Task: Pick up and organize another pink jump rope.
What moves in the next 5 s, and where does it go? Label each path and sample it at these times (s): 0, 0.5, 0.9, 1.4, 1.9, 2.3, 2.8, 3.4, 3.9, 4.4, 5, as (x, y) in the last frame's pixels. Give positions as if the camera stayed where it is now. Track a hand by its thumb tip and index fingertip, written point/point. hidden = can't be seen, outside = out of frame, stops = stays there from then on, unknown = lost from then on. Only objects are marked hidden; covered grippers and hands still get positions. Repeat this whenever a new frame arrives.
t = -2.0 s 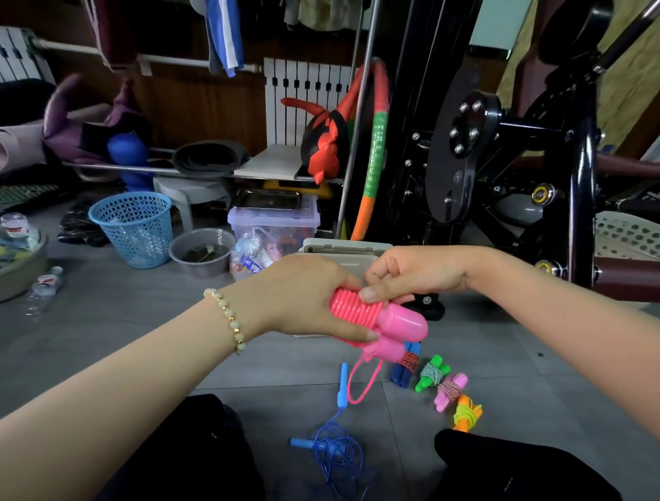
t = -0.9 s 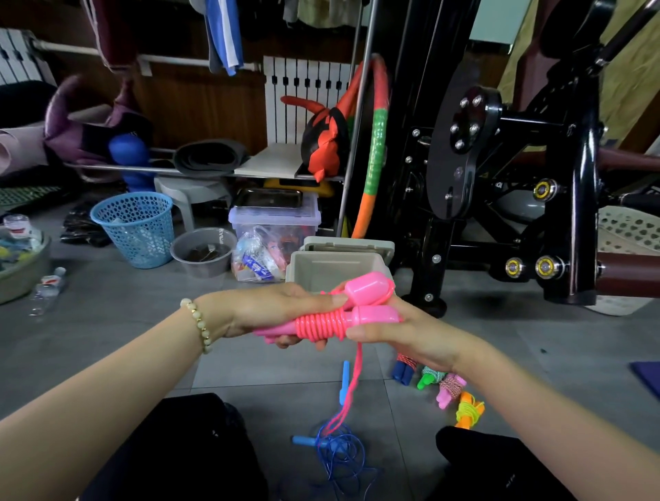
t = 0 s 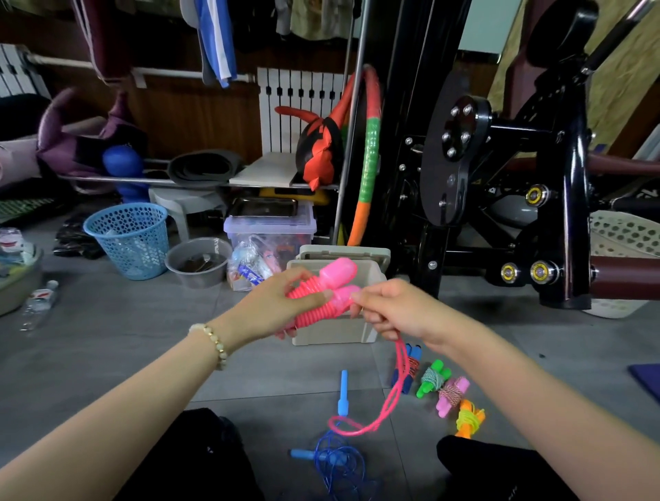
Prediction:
pink jump rope with bright pink cord: (312, 302) (330, 300) (335, 322) (343, 309) (345, 331) (333, 340) (318, 330) (334, 330) (311, 282) (319, 316) (331, 294)
left hand: (332, 292)/(322, 284) (355, 331)/(334, 305) (358, 354)/(341, 328) (368, 329)/(341, 292) (367, 357)/(356, 321) (356, 323)/(334, 348) (344, 284)/(342, 315) (353, 305)/(337, 343) (307, 259)/(322, 299) (328, 282)/(320, 316) (369, 311)/(341, 303)
right hand: (350, 294)/(349, 316) (348, 307)/(358, 300) (359, 314)/(364, 302) (337, 296)/(377, 309) (336, 320)/(383, 322) (348, 280)/(345, 277) (340, 352)/(324, 311) (350, 332)/(324, 306) (346, 308)/(338, 307) (332, 285)/(336, 307) (337, 256)/(351, 289)

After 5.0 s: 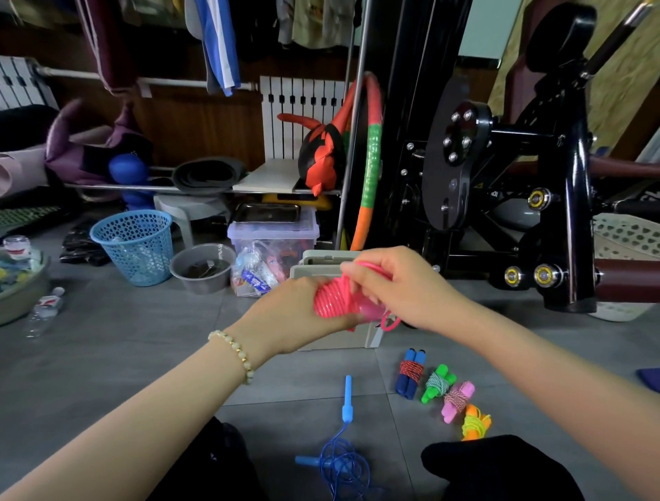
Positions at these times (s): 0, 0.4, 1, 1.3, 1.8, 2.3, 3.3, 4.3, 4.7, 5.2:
pink jump rope with bright pink cord: (335, 299) (320, 313) (328, 346) (324, 335) (342, 314) (340, 316) (336, 258) (308, 280) (322, 295) (340, 301)
left hand: (373, 316)/(345, 308) (346, 331)/(325, 319) (349, 352)/(307, 352) (340, 311)/(310, 352) (355, 274)/(347, 345) (354, 281)/(353, 356) (336, 221)/(338, 245) (333, 260)/(323, 275) (330, 271)/(332, 304) (340, 276)/(355, 312)
right hand: (340, 261)/(355, 294) (342, 315)/(327, 295) (320, 330)/(343, 322) (329, 290)/(330, 280) (365, 315)/(337, 288) (352, 337)/(347, 342) (355, 248)/(354, 275) (335, 291)/(346, 300) (355, 281)/(346, 277) (348, 291)/(351, 277)

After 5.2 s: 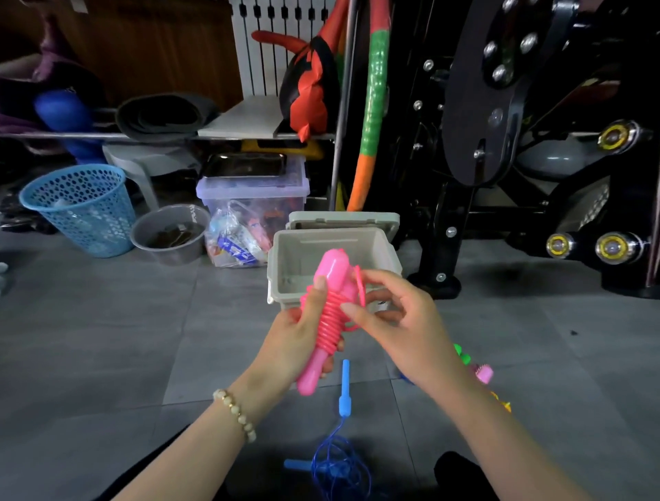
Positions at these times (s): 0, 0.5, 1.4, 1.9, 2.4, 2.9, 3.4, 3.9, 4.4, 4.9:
pink jump rope with bright pink cord: (327, 318) (352, 299) (351, 309) (352, 318) (358, 320) (352, 315) (348, 313) (351, 314) (345, 320) (346, 324)
left hand: (325, 277)/(351, 329) (360, 272)/(373, 313) (359, 289)/(364, 286) (360, 293)/(359, 297) (361, 293)/(363, 296) (357, 286)/(355, 288) (356, 281)/(360, 282) (353, 281)/(359, 283) (353, 297)/(356, 295) (354, 282)/(349, 299)
right hand: (339, 303)/(345, 276) (359, 292)/(360, 286) (364, 288)/(360, 291) (372, 280)/(361, 295) (374, 283)/(367, 290) (361, 287)/(357, 288) (359, 290)/(353, 293) (359, 286)/(357, 287) (357, 293)/(353, 300) (352, 297)/(355, 292)

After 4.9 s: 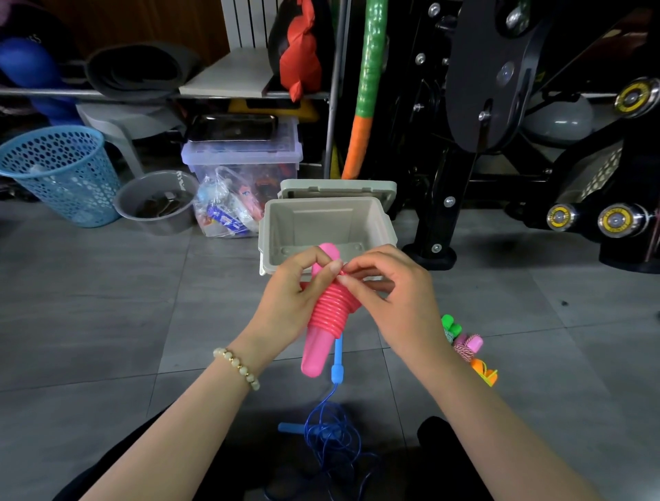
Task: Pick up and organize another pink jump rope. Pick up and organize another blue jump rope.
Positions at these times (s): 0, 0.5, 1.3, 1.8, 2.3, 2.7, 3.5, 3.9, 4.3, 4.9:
pink jump rope with bright pink cord: (330, 308) (332, 297) (338, 292) (392, 324) (447, 351) (413, 368) (417, 381) stops
light blue jump rope with blue cord: (330, 427) (330, 427) (330, 427) (330, 427) (330, 427) (330, 427) (343, 408) (347, 387) (363, 345) (327, 358)
left hand: (342, 260)/(337, 278) (326, 260)/(332, 268) (336, 257)/(331, 254) (401, 281)/(392, 253) (371, 313)/(362, 303) (358, 350)/(347, 337) (357, 386)/(346, 378) (364, 356)/(357, 347) (367, 290)/(352, 310) (303, 229)/(323, 249)
right hand: (340, 276)/(343, 270) (360, 264)/(353, 264) (390, 253)/(388, 259) (393, 302)/(389, 304) (444, 332)/(452, 343) (411, 359)/(421, 365) (397, 360)/(405, 356) (365, 359)/(363, 350) (363, 311)/(366, 305) (371, 314)/(364, 328)

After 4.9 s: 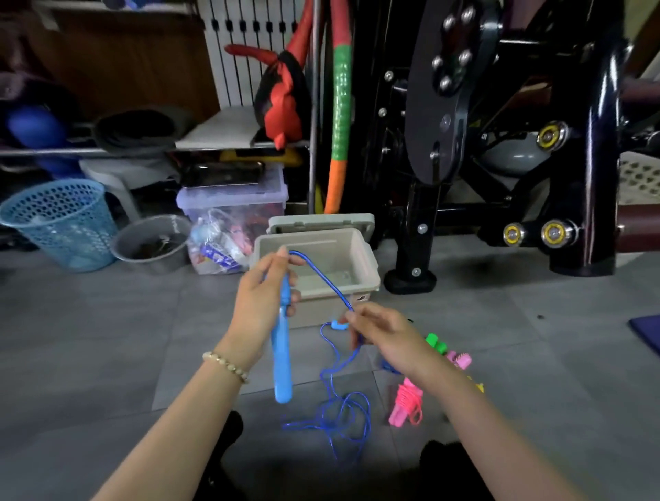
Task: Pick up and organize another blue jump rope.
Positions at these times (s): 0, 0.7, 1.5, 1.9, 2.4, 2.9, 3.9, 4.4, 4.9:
light blue jump rope with blue cord: (304, 336) (332, 334) (310, 339) (281, 305) (310, 345) (265, 302) (266, 316) (296, 324) (290, 344)
left hand: (285, 248)/(302, 263) (369, 313)/(365, 321) (352, 318)/(354, 320) (265, 239)/(270, 238) (347, 313)/(350, 318) (256, 236)/(266, 237) (279, 267)/(287, 271) (301, 261)/(308, 264) (333, 320)/(341, 328)
right hand: (346, 317)/(340, 328) (366, 253)/(365, 266) (346, 279)/(343, 288) (316, 328)/(309, 347) (343, 264)/(344, 275) (318, 329)/(311, 337) (331, 288)/(325, 288) (324, 286)/(304, 307) (340, 267)/(333, 264)

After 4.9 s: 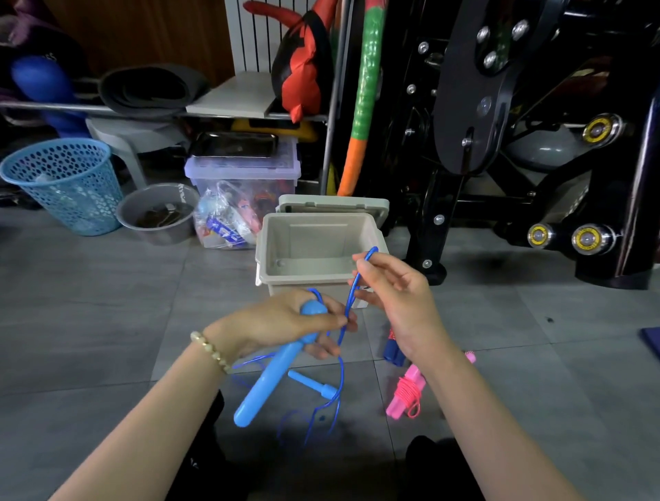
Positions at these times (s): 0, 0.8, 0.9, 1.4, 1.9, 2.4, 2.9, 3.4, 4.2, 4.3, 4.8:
light blue jump rope with blue cord: (301, 349) (292, 337) (304, 347) (269, 298) (308, 339) (292, 341) (318, 328) (319, 329) (327, 284) (326, 286) (352, 331)
left hand: (346, 319)/(353, 326) (337, 300)/(344, 301) (354, 315)/(358, 318) (265, 214)/(276, 209) (344, 274)/(348, 283) (344, 294)/(346, 305) (330, 251)/(332, 262) (336, 263)/(348, 271) (352, 276)/(366, 283) (348, 272)/(362, 281) (373, 322)/(389, 326)
right hand: (358, 262)/(351, 258) (355, 265)/(341, 270) (355, 264)/(340, 270) (325, 317)/(317, 321) (349, 266)/(326, 286) (357, 266)/(342, 266) (342, 279)/(318, 294) (327, 293)/(339, 289) (316, 304)/(303, 309) (314, 308)/(303, 314) (336, 298)/(347, 242)

